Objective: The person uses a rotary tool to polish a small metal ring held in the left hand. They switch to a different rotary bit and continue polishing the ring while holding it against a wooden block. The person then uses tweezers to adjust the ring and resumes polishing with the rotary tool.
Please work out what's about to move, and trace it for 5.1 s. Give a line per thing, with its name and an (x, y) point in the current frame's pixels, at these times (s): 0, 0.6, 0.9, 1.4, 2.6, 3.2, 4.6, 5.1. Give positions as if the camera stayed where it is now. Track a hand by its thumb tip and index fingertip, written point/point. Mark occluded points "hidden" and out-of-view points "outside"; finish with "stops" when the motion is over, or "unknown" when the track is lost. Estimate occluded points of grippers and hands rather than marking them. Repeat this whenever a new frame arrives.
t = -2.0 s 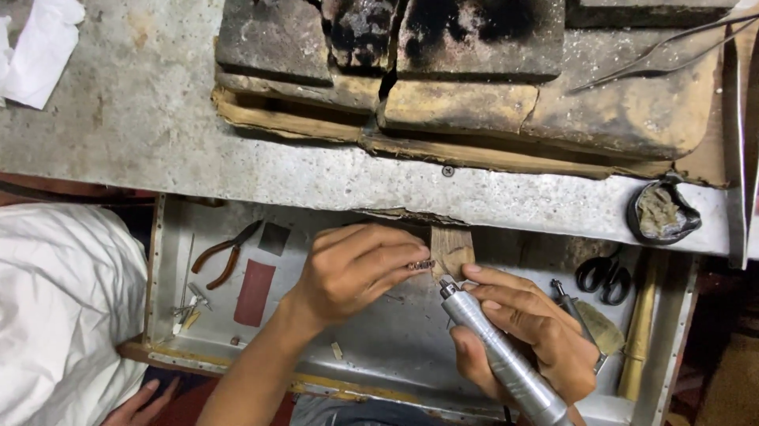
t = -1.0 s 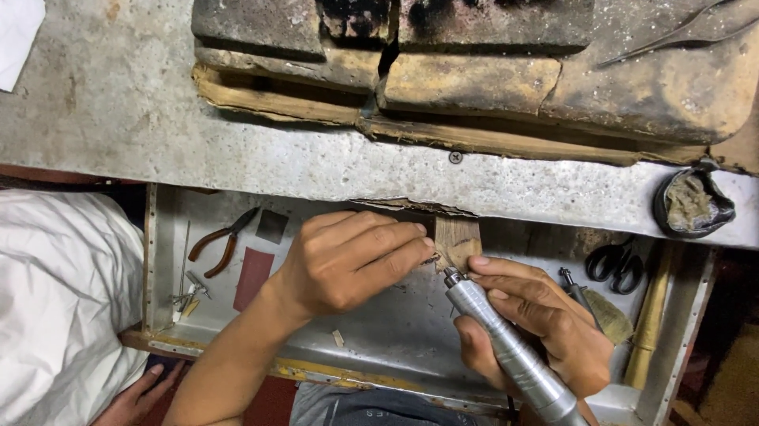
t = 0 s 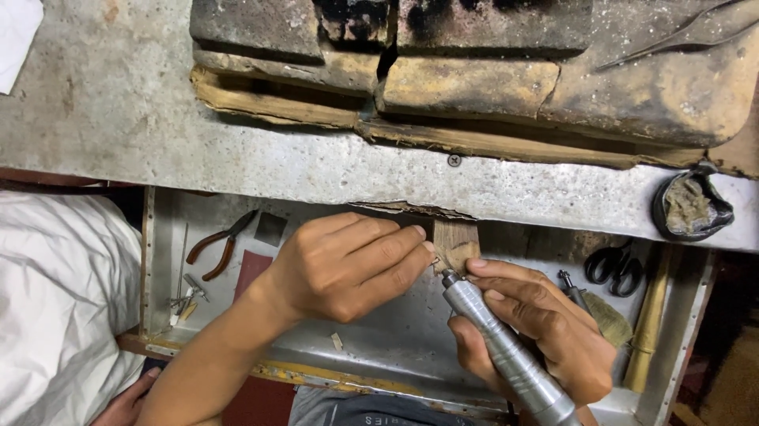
right hand: (448, 324)/(487, 300) (445, 327)/(482, 288) (441, 329)/(481, 284) (438, 322)/(480, 290) (432, 322)/(480, 282) (432, 324)/(478, 296) (433, 320)/(477, 295) (430, 316)/(475, 291)

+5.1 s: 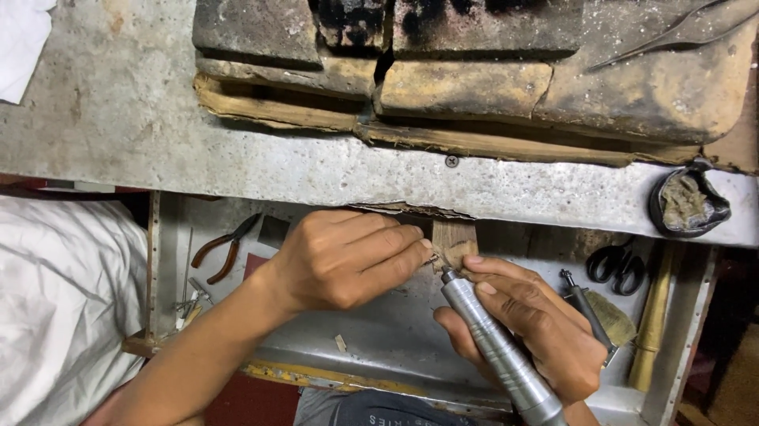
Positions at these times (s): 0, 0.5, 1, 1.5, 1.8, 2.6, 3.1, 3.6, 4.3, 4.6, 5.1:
right hand: (433, 314)/(477, 289) (432, 311)/(476, 287) (433, 313)/(479, 288) (433, 307)/(478, 282) (438, 311)/(482, 287) (434, 303)/(478, 280) (435, 324)/(491, 303) (433, 321)/(482, 298) (431, 311)/(482, 290) stops

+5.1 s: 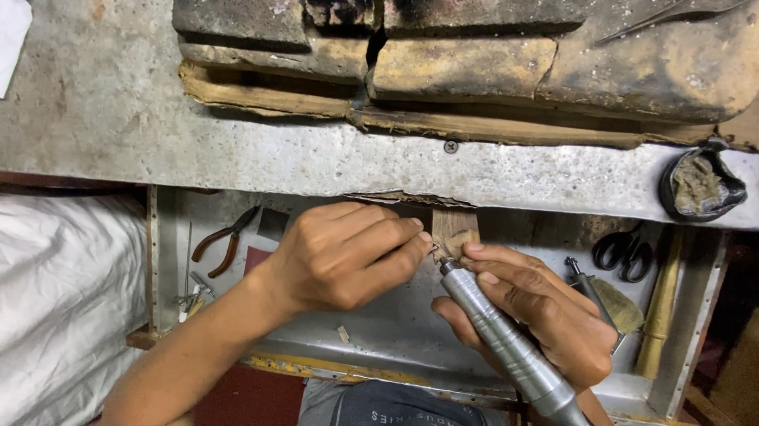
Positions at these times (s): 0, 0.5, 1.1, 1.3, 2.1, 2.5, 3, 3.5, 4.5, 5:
silver rotary tool handpiece: (506, 338) (507, 344) (505, 340) (504, 340) (508, 338) (510, 342) (508, 339) (509, 343) (519, 348) (543, 353)
right hand: (428, 304)/(479, 283) (430, 304)/(478, 280) (428, 302)/(478, 282) (428, 301)/(480, 284) (431, 296)/(478, 277) (435, 306)/(483, 280) (427, 300)/(480, 279) (432, 308)/(483, 281) (443, 316)/(490, 289) (478, 327)/(516, 295)

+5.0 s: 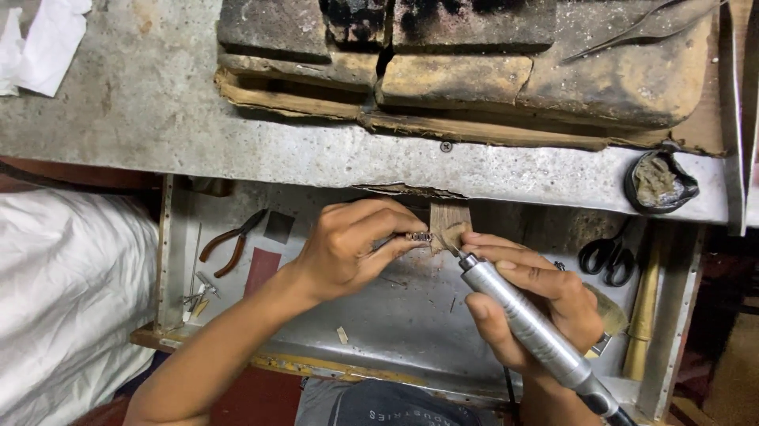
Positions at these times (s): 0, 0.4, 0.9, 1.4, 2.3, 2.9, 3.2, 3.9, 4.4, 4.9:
silver rotary tool handpiece: (525, 321) (577, 375) (507, 399) (360, 340) (348, 290) (355, 309) (391, 345) (434, 345) (437, 310) (436, 299)
small metal ring: (419, 237) (376, 238) (338, 239) stops
thin needle file: hidden hidden hidden hidden hidden hidden outside (500, 256) (477, 266) (471, 260)
left hand: (418, 241)/(418, 226) (403, 243)/(401, 233) (363, 281)/(367, 282) (320, 307)/(351, 320) (333, 262)/(362, 291) (336, 270)/(373, 295) (373, 295)/(411, 315) (437, 296)/(479, 280) (437, 256)/(480, 232) (439, 254)/(488, 240)
right hand: (469, 300)/(502, 273) (520, 341)/(552, 321) (453, 367)/(481, 351) (526, 334)/(562, 314) outside outside outside (511, 276)/(511, 263) (487, 285)/(490, 267) (485, 280)/(485, 264)

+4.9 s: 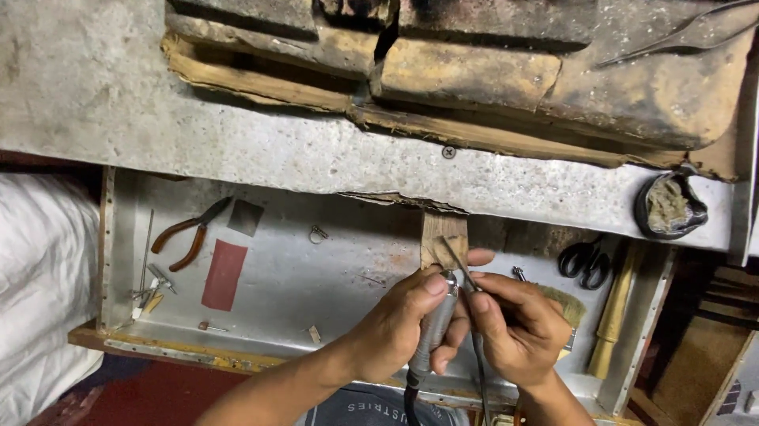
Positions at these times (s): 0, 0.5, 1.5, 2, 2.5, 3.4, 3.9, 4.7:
thin needle file: (467, 273) (480, 269) (469, 277) (469, 278) (479, 278) (464, 272) (469, 271) (480, 296)
right hand: (481, 297)/(482, 278) (488, 292)/(497, 276) (484, 303)/(489, 287) (485, 305)/(490, 289) (484, 293)/(501, 278) (482, 302)/(486, 283) (484, 304)/(491, 285) (488, 319)/(495, 303)

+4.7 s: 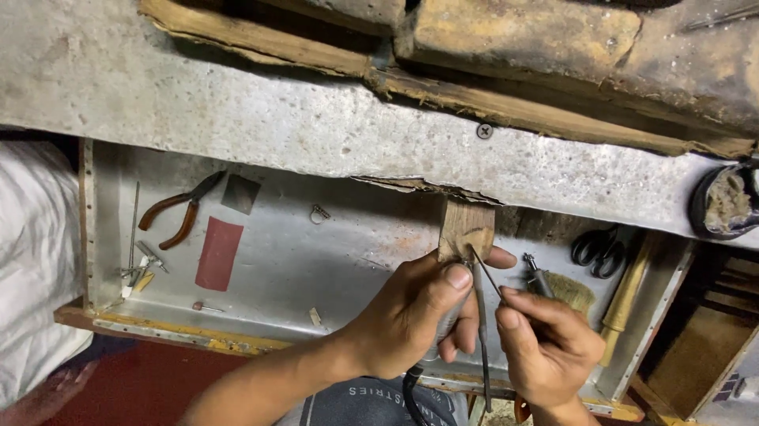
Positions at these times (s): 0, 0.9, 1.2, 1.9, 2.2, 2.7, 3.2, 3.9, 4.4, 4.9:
thin needle file: (496, 286) (494, 290) (479, 262) (455, 247) (484, 279) (456, 244) (485, 266) (460, 245) (494, 266) (512, 281)
left hand: (464, 269)/(508, 262) (469, 273)/(510, 256) (469, 272)/(509, 250) (473, 272)/(510, 249) (475, 273)/(509, 248) (471, 273)/(508, 247) (471, 272)/(509, 245) (474, 274)/(508, 262) (472, 274)/(512, 244) (488, 286)/(492, 324)
right hand: (504, 311)/(512, 294) (506, 309)/(515, 301) (492, 285)/(496, 273) (481, 279)/(486, 265) (500, 301)/(503, 293) (483, 278)/(487, 260) (495, 290)/(502, 281) (487, 279)/(488, 266) (504, 288)/(512, 275) (524, 306)/(531, 297)

